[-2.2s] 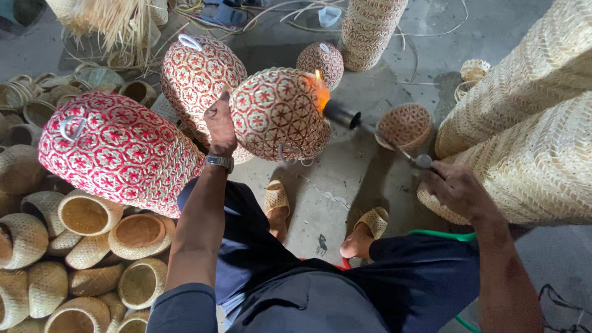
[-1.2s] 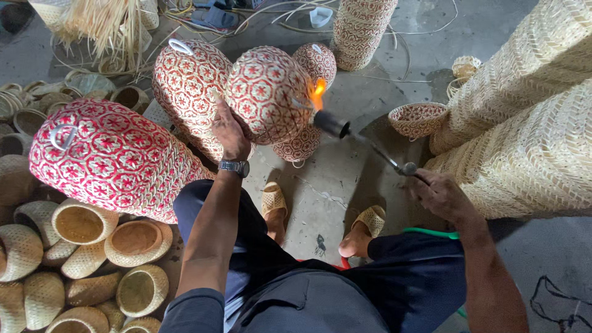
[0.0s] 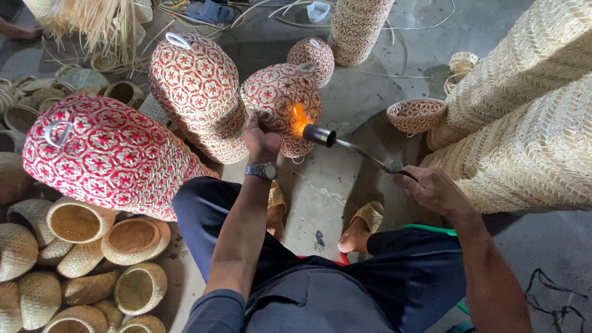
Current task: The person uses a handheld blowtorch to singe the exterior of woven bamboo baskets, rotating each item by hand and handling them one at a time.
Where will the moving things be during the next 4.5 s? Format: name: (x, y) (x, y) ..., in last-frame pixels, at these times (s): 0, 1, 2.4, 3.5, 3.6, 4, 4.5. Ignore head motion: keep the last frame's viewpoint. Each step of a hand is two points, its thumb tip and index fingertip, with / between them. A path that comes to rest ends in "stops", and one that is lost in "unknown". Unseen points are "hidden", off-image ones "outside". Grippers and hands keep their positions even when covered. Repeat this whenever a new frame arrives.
handheld gas blowtorch: (356, 150) (378, 138) (401, 108) (384, 109) (391, 103) (361, 129) (356, 124)
red-patterned woven dome basket: (280, 102) (291, 93) (295, 111) (349, 177) (340, 153) (317, 122) (308, 114)
left hand: (251, 111)/(258, 101) (256, 97)/(263, 104) (290, 122)/(294, 124) (309, 160)/(309, 172) (298, 158)/(300, 167) (288, 145)/(289, 142) (285, 146)/(284, 134)
right hand: (394, 177)/(403, 184) (420, 169)/(428, 186) (426, 156)/(431, 176) (394, 160)/(404, 156) (405, 152)/(409, 157) (378, 165)/(384, 161) (372, 164)/(379, 162)

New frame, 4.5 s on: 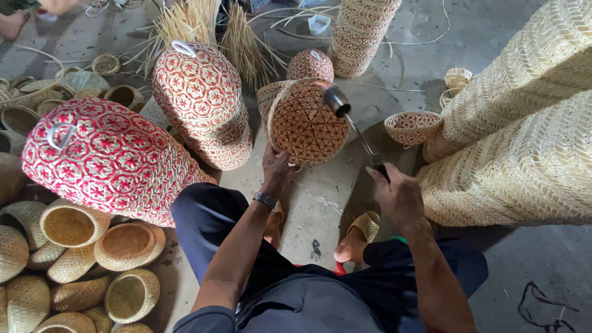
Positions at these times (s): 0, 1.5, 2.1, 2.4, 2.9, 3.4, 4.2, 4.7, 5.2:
handheld gas blowtorch: (356, 132) (354, 146) (343, 156) (338, 149) (354, 153) (369, 137) (369, 112) (355, 102) (378, 94)
red-patterned woven dome basket: (308, 121) (328, 142) (299, 103) (297, 101) (285, 96) (289, 100) (310, 135) (329, 168) (329, 140)
left hand: (285, 153)/(284, 141) (300, 163)/(299, 159) (280, 140)/(268, 125) (282, 140)/(266, 123) (271, 132)/(259, 117) (265, 122)/(257, 105) (277, 130)/(280, 125) (311, 131)/(303, 121) (301, 168)/(302, 161)
right hand: (372, 171)/(378, 169) (376, 183)/(376, 177) (368, 185)/(371, 181) (358, 178)/(362, 172) (381, 186)/(377, 180) (397, 170)/(395, 166) (393, 151)/(394, 154) (364, 144)/(378, 147) (375, 143)/(382, 152)

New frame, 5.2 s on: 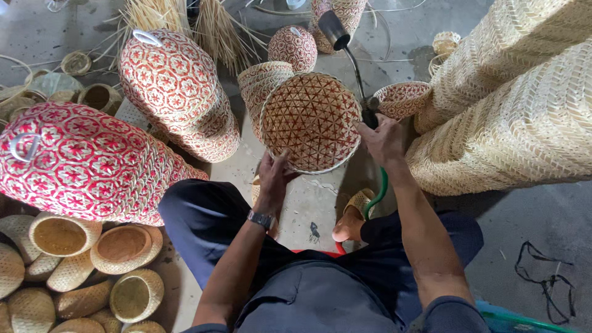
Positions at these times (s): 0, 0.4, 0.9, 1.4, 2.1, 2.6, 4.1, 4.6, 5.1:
handheld gas blowtorch: (356, 69) (327, 133) (341, 129) (368, 108) (373, 117) (337, 128) (375, 111) (356, 112) (374, 121)
red-patterned woven dome basket: (310, 123) (279, 95) (270, 94) (284, 129) (285, 102) (264, 108) (263, 104) (272, 94) (265, 88)
left hand: (284, 155)/(285, 147) (256, 131)/(243, 117) (240, 121)/(231, 117) (247, 111)/(246, 105) (280, 102)/(255, 75) (260, 113)/(258, 93) (207, 109)/(221, 98) (236, 110)/(243, 111) (220, 108)/(231, 96)
right hand: (358, 122)/(365, 130) (355, 164)/(354, 158) (372, 161)/(370, 156) (390, 154)/(389, 155) (396, 164)/(394, 170) (371, 167)/(370, 158) (418, 139)/(428, 159) (400, 147)/(401, 154) (410, 152)/(405, 157)

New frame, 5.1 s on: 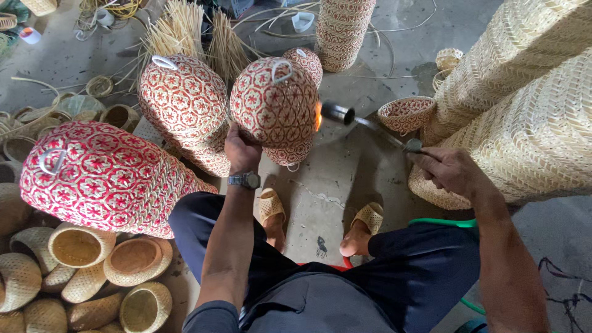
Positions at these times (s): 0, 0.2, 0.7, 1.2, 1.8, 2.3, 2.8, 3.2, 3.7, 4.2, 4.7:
handheld gas blowtorch: (378, 130) (365, 139) (389, 97) (405, 93) (400, 89) (388, 91) (399, 82) (416, 87) (420, 100) (411, 101) (407, 96)
red-patterned woven dome basket: (274, 103) (270, 103) (283, 118) (165, 79) (166, 88) (175, 82) (166, 102) stops
red-patterned woven dome basket: (406, 115) (406, 115) (406, 115) (406, 115) (406, 115) (406, 115) (406, 115) (406, 115) (385, 110) (349, 179) (351, 156)
left hand: (232, 122)/(242, 111) (222, 116)/(233, 106) (239, 121)/(238, 110) (127, 115)/(134, 107) (156, 87)/(111, 90) (140, 64)/(137, 58) (274, 147)/(275, 145) (358, 165)/(354, 157) (388, 151)/(388, 131) (331, 195)/(321, 182) (344, 191)/(329, 191)
right hand: (414, 160)/(410, 165) (414, 163)/(419, 179) (436, 134)/(434, 150) (447, 139)/(446, 156) (431, 135)/(428, 141) (413, 131)/(411, 144) (411, 123)/(408, 134) (422, 131)/(418, 137) (426, 139)/(422, 144) (420, 141)/(418, 143) (417, 133)/(416, 137)

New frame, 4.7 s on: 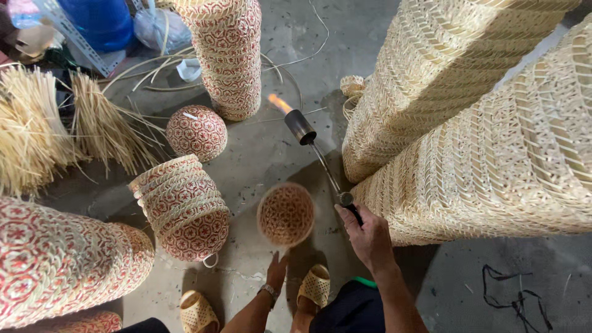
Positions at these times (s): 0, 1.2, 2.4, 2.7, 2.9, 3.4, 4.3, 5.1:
handheld gas blowtorch: (322, 162) (326, 164) (256, 222) (252, 228) (237, 225) (243, 234) (269, 208) (263, 207)
red-patterned woven dome basket: (286, 215) (272, 206) (104, 246) (133, 248) (150, 248) (148, 259) (183, 247) (244, 328)
left hand: (289, 248)/(275, 246) (272, 235)/(268, 226) (123, 255)/(91, 229) (138, 254)/(108, 227) (142, 257)/(121, 225) (125, 254)/(103, 221) (191, 261)/(179, 242) (213, 274)/(221, 252)
right hand: (341, 210)/(342, 208) (345, 211)/(349, 205) (300, 278)/(312, 265) (294, 279)/(308, 264) (288, 278)/(300, 259) (295, 284)/(307, 275) (294, 270)/(311, 272) (293, 258)/(308, 246)

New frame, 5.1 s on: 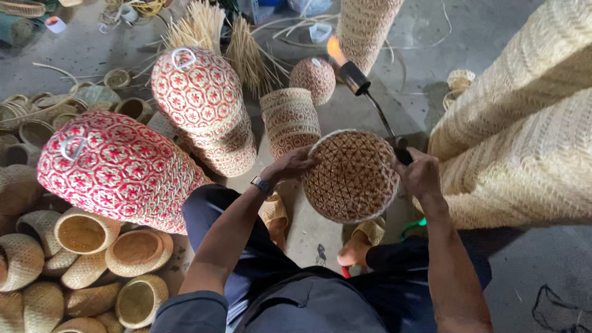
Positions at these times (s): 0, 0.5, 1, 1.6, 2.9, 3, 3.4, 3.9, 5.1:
handheld gas blowtorch: (379, 113) (346, 144) (355, 142) (369, 129) (415, 137) (417, 140) (377, 146) (386, 137) (358, 160)
red-patterned woven dome basket: (352, 176) (326, 118) (302, 93) (307, 99) (303, 133) (303, 130) (312, 118) (300, 124) (295, 109)
left hand: (318, 159)/(323, 151) (298, 141)/(298, 134) (284, 128)/(269, 117) (288, 127)/(277, 118) (309, 103)/(313, 95) (309, 102)/(317, 91) (301, 108)/(299, 98) (267, 105)/(272, 105) (266, 117)/(270, 111)
right hand: (389, 153)/(399, 154) (365, 180)/(370, 176) (376, 178)/(380, 175) (387, 162)/(390, 160) (434, 182)/(428, 197) (433, 185)/(428, 199) (404, 183)/(403, 198) (410, 171)/(408, 186) (396, 188)/(391, 194)

